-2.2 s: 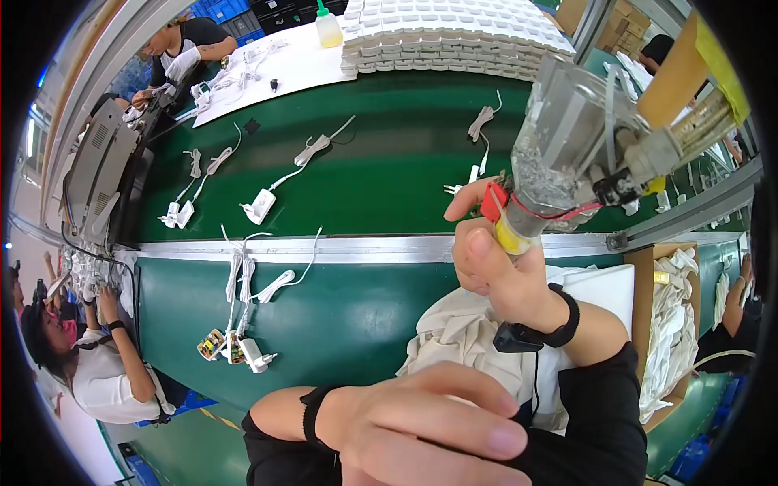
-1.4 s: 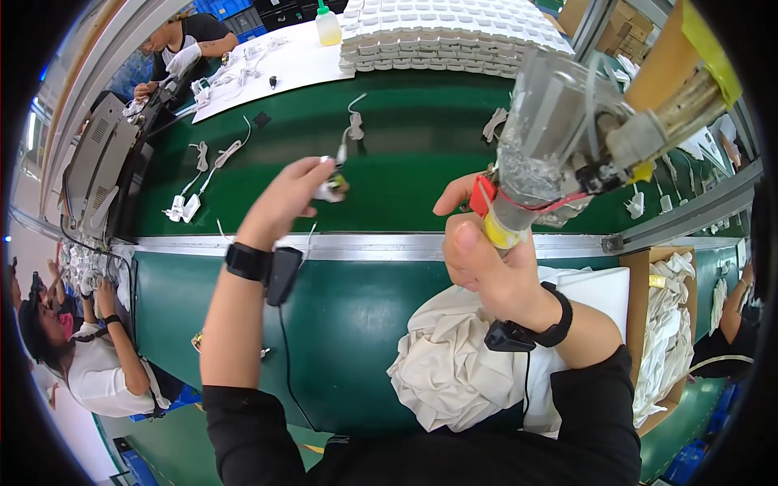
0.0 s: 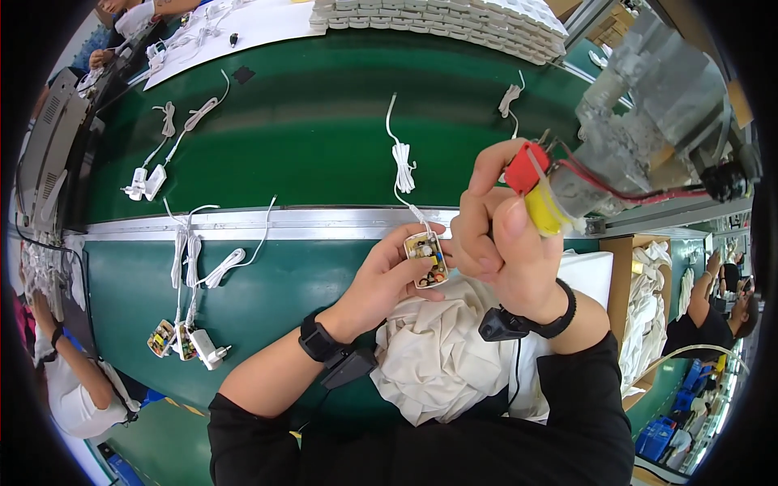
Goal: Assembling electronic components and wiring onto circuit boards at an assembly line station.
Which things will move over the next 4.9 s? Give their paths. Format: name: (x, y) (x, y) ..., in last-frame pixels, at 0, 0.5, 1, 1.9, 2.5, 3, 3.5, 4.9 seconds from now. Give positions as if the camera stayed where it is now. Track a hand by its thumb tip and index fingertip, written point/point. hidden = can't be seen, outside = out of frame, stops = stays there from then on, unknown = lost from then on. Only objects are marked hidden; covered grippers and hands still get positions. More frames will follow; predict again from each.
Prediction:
glue dispenser with red switch: (590, 176) (587, 174) (570, 198) (554, 174) (569, 169) (571, 151) (579, 161) (562, 199)
white power adapter with cord: (427, 259) (412, 263) (414, 274) (378, 162) (378, 162) (378, 162) (378, 162) hidden
white power adapter with cord: (154, 182) (154, 182) (154, 182) (154, 182) (318, 177) (425, 297) (425, 293) (407, 281)
left hand: (430, 263)/(441, 232) (420, 261)/(435, 231) (420, 261)/(441, 235) (247, 141)/(236, 126) (319, 148)/(351, 147) (439, 294)/(451, 262) (438, 292)/(449, 260) (420, 274)/(436, 245)
right hand: (513, 210)/(475, 181) (487, 203)/(464, 180) (460, 244)/(439, 208) (464, 224)/(436, 190) (476, 214)/(444, 181) (480, 178)/(452, 156) (500, 188)/(459, 160) (471, 235)/(435, 186)

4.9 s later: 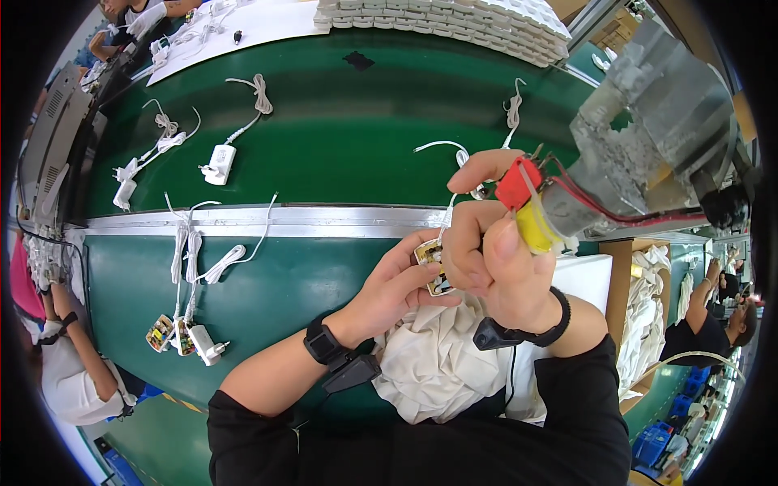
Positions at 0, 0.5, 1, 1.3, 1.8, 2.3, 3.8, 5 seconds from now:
glue dispenser with red switch: (581, 192) (575, 189) (548, 182) (569, 162) (573, 157) (574, 161) (575, 187) (553, 182)
white power adapter with cord: (435, 266) (428, 153) (430, 161) (430, 161) (430, 161) (430, 161) hidden hidden
white power adapter with cord: (220, 164) (220, 164) (241, 156) (348, 202) (417, 293) (424, 288) (430, 263) (419, 161)
white power adapter with cord: (126, 171) (126, 171) (126, 171) (126, 171) (126, 171) (126, 171) (126, 171) (179, 155)
left hand: (436, 266)/(450, 238) (440, 163)/(436, 128) (259, 160)/(239, 137) (335, 171)/(365, 173) (434, 296)/(445, 260) (438, 296)/(449, 261) (427, 254)/(448, 236) (200, 152)/(186, 137)
right hand: (513, 217)/(467, 179) (492, 233)/(442, 192) (452, 239)/(425, 194) (471, 208)/(441, 175) (486, 184)/(453, 159) (505, 190)/(463, 163) (491, 211)/(457, 192) (453, 240)/(420, 200)

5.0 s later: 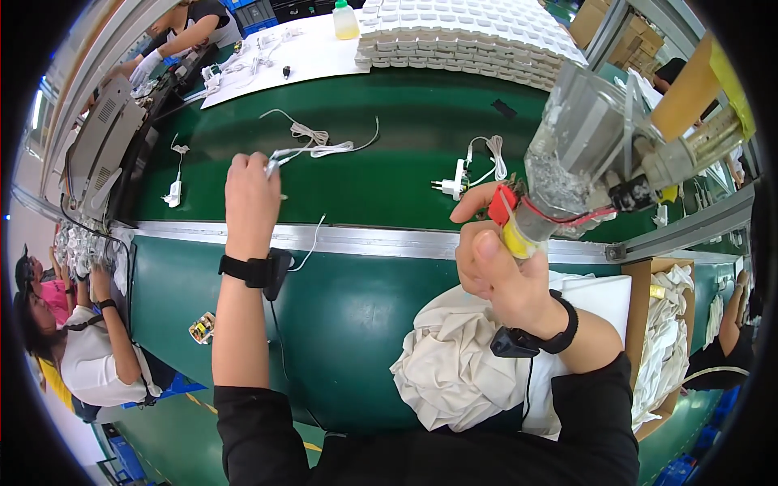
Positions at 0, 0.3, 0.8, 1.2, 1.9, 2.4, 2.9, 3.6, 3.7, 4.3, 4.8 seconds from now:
glue dispenser with red switch: (551, 198) (556, 195) (557, 197) (551, 198) (547, 208) (546, 203) (536, 207) (538, 196) (541, 194) (554, 177) (544, 192)
white power adapter with cord: (265, 170) (372, 214) (438, 297) (444, 299) (423, 277) (428, 273) (428, 274) (438, 189) stops
white power adapter with cord: (267, 184) (267, 184) (267, 184) (267, 184) (267, 184) (267, 184) (267, 184) (267, 184) (285, 198) (419, 292) (427, 301)
left hand: (271, 172)/(260, 157) (378, 196)/(378, 203) (453, 292)/(462, 273) (459, 309)/(471, 279) (439, 286)/(450, 259) (438, 278)/(454, 256) (437, 276)/(461, 258) (423, 173)/(407, 147) (371, 165)/(360, 141) (436, 281)/(449, 260) (452, 307)/(466, 275)
right hand: (482, 235)/(461, 215) (487, 227)/(468, 208) (490, 212)/(468, 195) (486, 223)/(469, 202) (468, 240)/(456, 228) (458, 238)/(457, 225) (464, 240)/(455, 214) (457, 232)/(445, 208) (463, 227)/(451, 206) (477, 202)/(459, 189) (475, 212)/(461, 203)

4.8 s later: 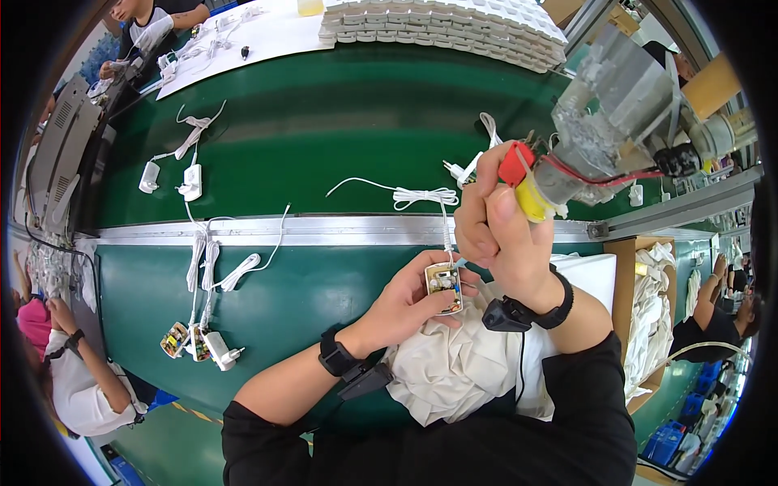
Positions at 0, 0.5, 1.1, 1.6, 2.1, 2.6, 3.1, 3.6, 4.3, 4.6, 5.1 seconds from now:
glue dispenser with red switch: (569, 165) (570, 175) (561, 177) (537, 185) (537, 166) (576, 165) (582, 161) (573, 166) (562, 173) (554, 174) (542, 175)
white power adapter with cord: (444, 288) (422, 266) (413, 270) (399, 274) (398, 269) (415, 159) (444, 175) stops
white power adapter with cord: (191, 182) (191, 182) (191, 182) (191, 182) (191, 182) (191, 182) (275, 161) (438, 301) (413, 281) (406, 270) (409, 269)
left hand: (454, 294)/(464, 260) (431, 270)/(441, 240) (425, 272)/(438, 239) (411, 268)/(435, 241) (412, 264)/(430, 232) (415, 174)/(405, 137) (294, 164)/(292, 160) (448, 298)/(454, 264) (427, 285)/(437, 252) (418, 273)/(432, 243) (419, 267)/(439, 243)
right hand: (505, 185)/(476, 179) (502, 208)/(470, 189) (491, 216)/(462, 190) (457, 237)/(435, 200) (456, 215)/(420, 177) (501, 208)/(455, 184) (501, 206)/(460, 183) (499, 190)/(469, 174) (493, 203)/(459, 186) (483, 215)/(449, 189) (467, 223)/(440, 191)

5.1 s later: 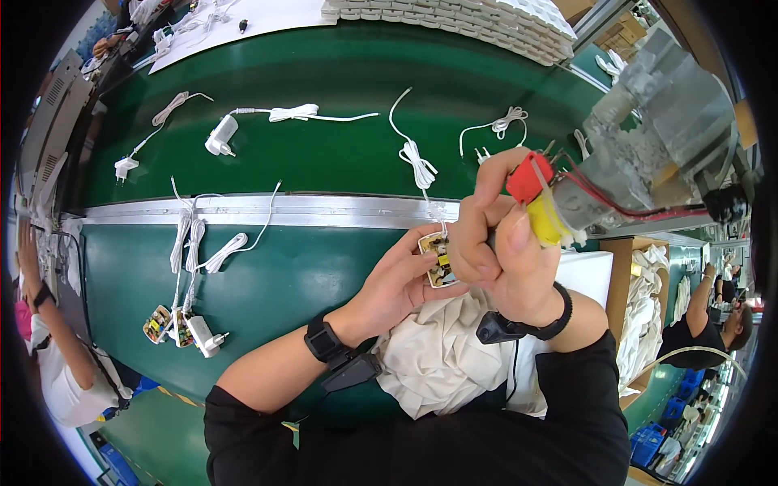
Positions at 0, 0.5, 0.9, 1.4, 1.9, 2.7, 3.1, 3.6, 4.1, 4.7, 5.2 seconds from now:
glue dispenser with red switch: (590, 185) (599, 182) (613, 180) (596, 179) (603, 170) (604, 169) (611, 172) (600, 189) (600, 188) (600, 193) (597, 185)
white power adapter with cord: (439, 259) (441, 247) (471, 116) (501, 143) (501, 143) (501, 143) hidden hidden hidden hidden hidden
white power adapter with cord: (221, 135) (221, 135) (221, 135) (270, 119) (396, 230) (457, 283) (457, 280) (443, 263) (456, 259) (463, 262) (435, 152)
left hand: (433, 253)/(453, 229) (443, 241)/(454, 214) (463, 139)/(460, 105) (257, 124)/(245, 100) (381, 206)/(384, 202) (452, 290)/(464, 253) (447, 285)/(461, 251) (432, 265)/(446, 232) (436, 256)/(456, 231) (439, 252)/(462, 234) (423, 156)/(419, 126)
right hand: (523, 224)/(480, 183) (522, 212)/(484, 184) (546, 218)/(490, 186) (544, 216)/(494, 186) (546, 202)/(499, 175) (545, 187)/(502, 169) (557, 192)/(502, 164) (541, 232)/(498, 195) (551, 225)/(491, 179) (545, 235)/(488, 184) (536, 224)/(477, 188)

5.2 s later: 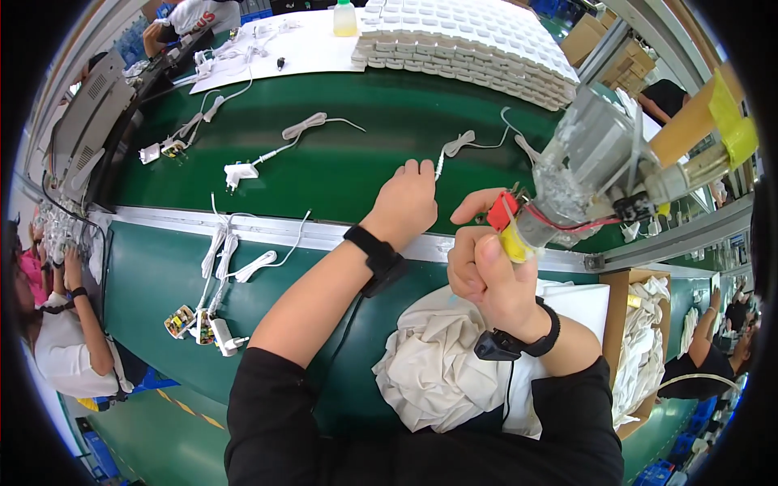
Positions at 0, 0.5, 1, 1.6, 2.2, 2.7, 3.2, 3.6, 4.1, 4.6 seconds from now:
glue dispenser with red switch: (551, 207) (530, 206) (534, 197) (552, 182) (553, 189) (541, 205) (535, 216) (537, 216) (546, 198) (529, 204)
white power adapter with cord: (428, 188) (444, 181) (444, 181) (444, 181) (444, 181) (444, 181) (444, 181) (444, 181) hidden hidden
white power adapter with cord: (241, 174) (253, 164) (373, 196) (437, 291) (434, 290) (415, 275) (420, 275) (419, 275) (439, 171) (433, 168)
left hand: (432, 195)/(429, 169) (249, 170)/(248, 150) (375, 184)/(370, 182) (445, 303)/(455, 275) (443, 302)/(453, 276) (426, 285)/(441, 259) (428, 275)/(451, 259) (427, 274)/(451, 258) (454, 195)/(459, 166) (291, 124)/(290, 106)
right hand: (492, 235)/(459, 215) (461, 239)/(443, 216) (469, 226)/(447, 206) (492, 196)/(469, 187) (499, 204)/(473, 195) (479, 238)/(462, 217) (479, 232)/(459, 210) (479, 230)/(457, 207) (483, 231)/(452, 212) (470, 233)/(450, 216)

